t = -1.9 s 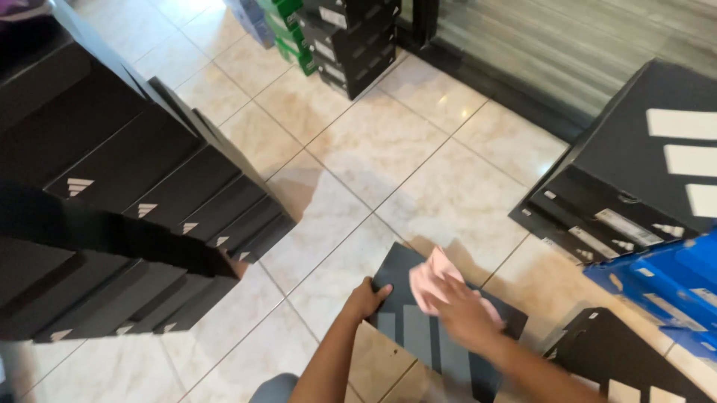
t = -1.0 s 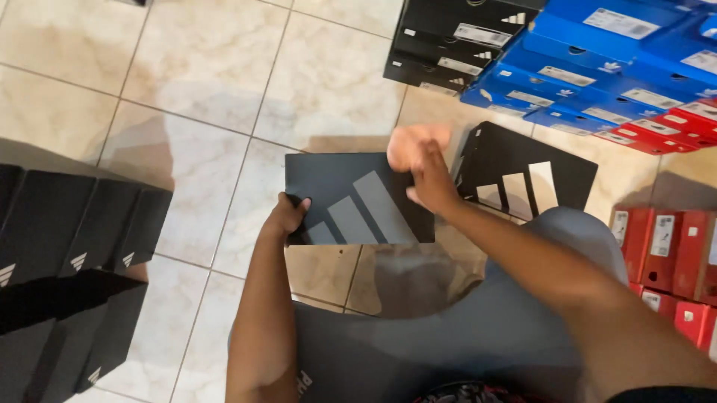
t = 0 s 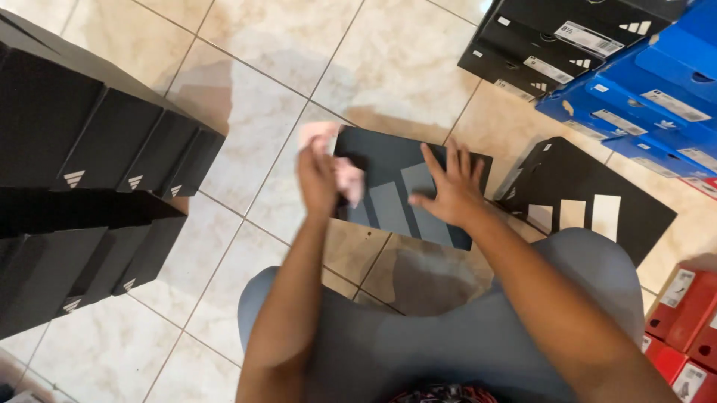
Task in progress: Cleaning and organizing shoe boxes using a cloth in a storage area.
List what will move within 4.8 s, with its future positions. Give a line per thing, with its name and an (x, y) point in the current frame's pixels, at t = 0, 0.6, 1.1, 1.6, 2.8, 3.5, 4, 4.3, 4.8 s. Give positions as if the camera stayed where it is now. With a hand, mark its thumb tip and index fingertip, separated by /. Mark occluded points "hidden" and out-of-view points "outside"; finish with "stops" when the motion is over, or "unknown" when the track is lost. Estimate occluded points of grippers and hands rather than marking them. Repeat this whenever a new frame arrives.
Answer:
pink cloth: (336, 166) (322, 199) (353, 215) (383, 229) (473, 152) (323, 209) (351, 245) (384, 219) (391, 209)
black shoe box with grey stripes: (406, 187) (396, 180) (388, 176) (385, 185) (410, 146) (423, 163) (436, 196) (450, 186) (456, 156)
left hand: (334, 143)/(348, 132) (325, 185)/(316, 175) (361, 227)/(356, 211) (364, 230)/(359, 224) (476, 153)/(465, 130) (334, 162)/(323, 161) (375, 216)/(357, 213) (406, 190)/(388, 178) (416, 172)/(406, 173)
right hand: (412, 200)/(420, 152) (398, 206)/(408, 153) (394, 203)/(406, 151) (393, 206)/(403, 158) (526, 162)/(496, 104) (455, 236)/(440, 194) (494, 166)/(498, 123) (498, 158)/(532, 114) (482, 164)/(475, 168)

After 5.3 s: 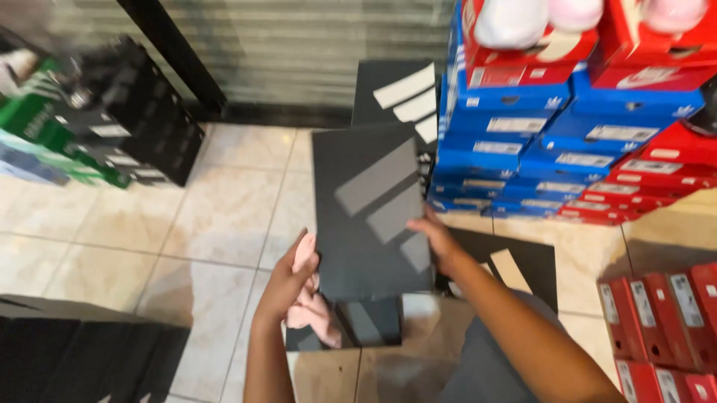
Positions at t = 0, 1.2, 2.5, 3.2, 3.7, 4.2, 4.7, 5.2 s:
pink cloth: (310, 302) (377, 191) (376, 205) (382, 205) (379, 206) (378, 206) (348, 215) (281, 265)
black shoe box with grey stripes: (370, 210) (412, 115) (423, 115) (426, 119) (424, 124) (420, 131) (403, 148) (403, 148)
left hand: (320, 261)/(308, 243) (368, 146)/(366, 156) (384, 175)/(369, 175) (383, 174)/(371, 168) (385, 180)/(369, 171) (379, 176)/(369, 174) (342, 180)/(330, 179) (241, 291)/(244, 281)
right hand: (407, 225)/(417, 203) (431, 149)/(442, 151) (445, 178)/(455, 162) (447, 175)/(454, 167) (448, 174)/(454, 167) (443, 179)/(453, 169) (430, 186)/(427, 188) (281, 282)/(278, 273)

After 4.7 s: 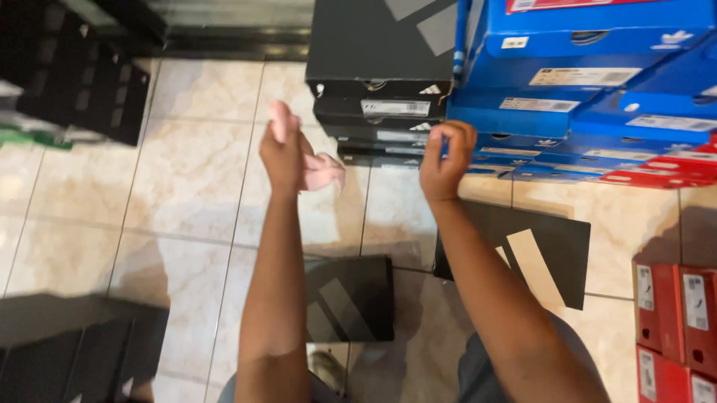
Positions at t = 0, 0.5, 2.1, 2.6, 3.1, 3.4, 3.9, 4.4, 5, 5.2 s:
pink cloth: (316, 168) (208, 259) (300, 242) (305, 239) (342, 229) (376, 290) (326, 266) (369, 226) (324, 222) (360, 227)
black shoe box with grey stripes: (339, 299) (339, 299) (314, 279) (313, 273) (309, 262) (304, 256) (281, 238) (300, 238) (298, 229) (303, 239)
left hand: (300, 119)/(287, 115) (187, 271)/(199, 251) (236, 309)/(224, 293) (236, 289)/(222, 279) (254, 275)/(243, 261) (248, 271)/(235, 258) (250, 281)/(226, 276) (264, 280)/(242, 273) (316, 285)/(316, 260) (317, 291)/(304, 262)
right hand: (427, 130)/(425, 133) (212, 279)/(203, 270) (296, 245)/(301, 238) (328, 279)/(321, 269) (338, 250)/(326, 241) (378, 276)/(377, 258) (332, 261)/(341, 247) (370, 220)/(376, 219) (331, 220)/(333, 199) (370, 211)/(375, 206)

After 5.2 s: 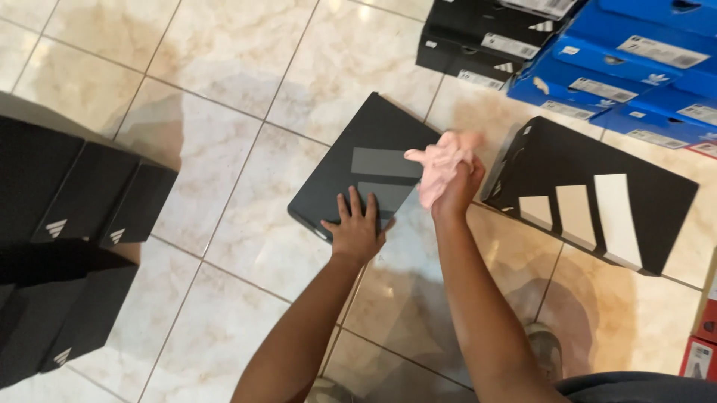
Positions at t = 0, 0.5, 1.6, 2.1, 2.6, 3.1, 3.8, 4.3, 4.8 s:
pink cloth: (445, 165) (439, 149) (320, 128) (525, 255) (436, 241) (465, 162) outside outside outside
black shoe box with grey stripes: (365, 174) (358, 172) (346, 175) (378, 192) (379, 178) (347, 30) outside outside outside
left hand: (383, 228)/(371, 195) (307, 190)/(312, 162) (268, 206)/(257, 168) (343, 219)/(333, 173) (359, 190)/(343, 175) (300, 74)/(280, 67) outside outside outside
right hand: (464, 147)/(468, 143) (438, 164)/(466, 141) (312, 155)/(312, 127) (496, 252)/(491, 257) (400, 197)/(417, 215) (436, 102)/(463, 55) outside outside outside

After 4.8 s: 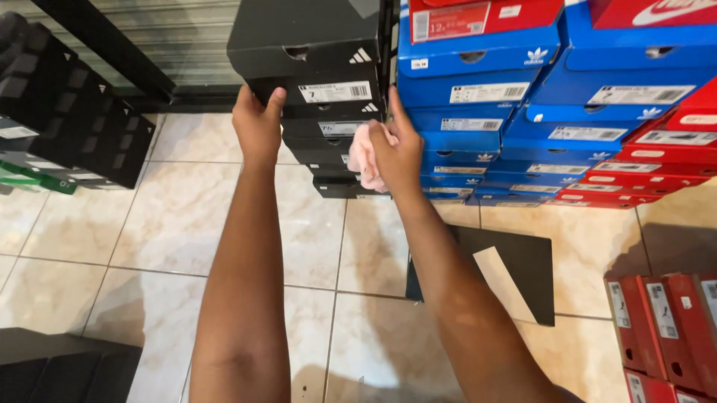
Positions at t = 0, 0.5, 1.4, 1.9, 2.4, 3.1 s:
pink cloth: (369, 154) (363, 157) (557, 267) (480, 341) hidden hidden
black shoe box with grey stripes: (314, 45) (312, 62) hidden hidden (342, 25) (342, 25)
black shoe box with white stripes: (487, 274) (487, 274) (489, 258) (364, 382) (278, 321) hidden
left hand: (285, 94)/(264, 79) (292, 104)/(278, 90) (433, 273)/(425, 261) outside/(264, 386) unknown
right hand: (379, 125)/(394, 91) (373, 127)/(389, 93) (554, 245)/(546, 249) (464, 310)/(470, 315) unknown

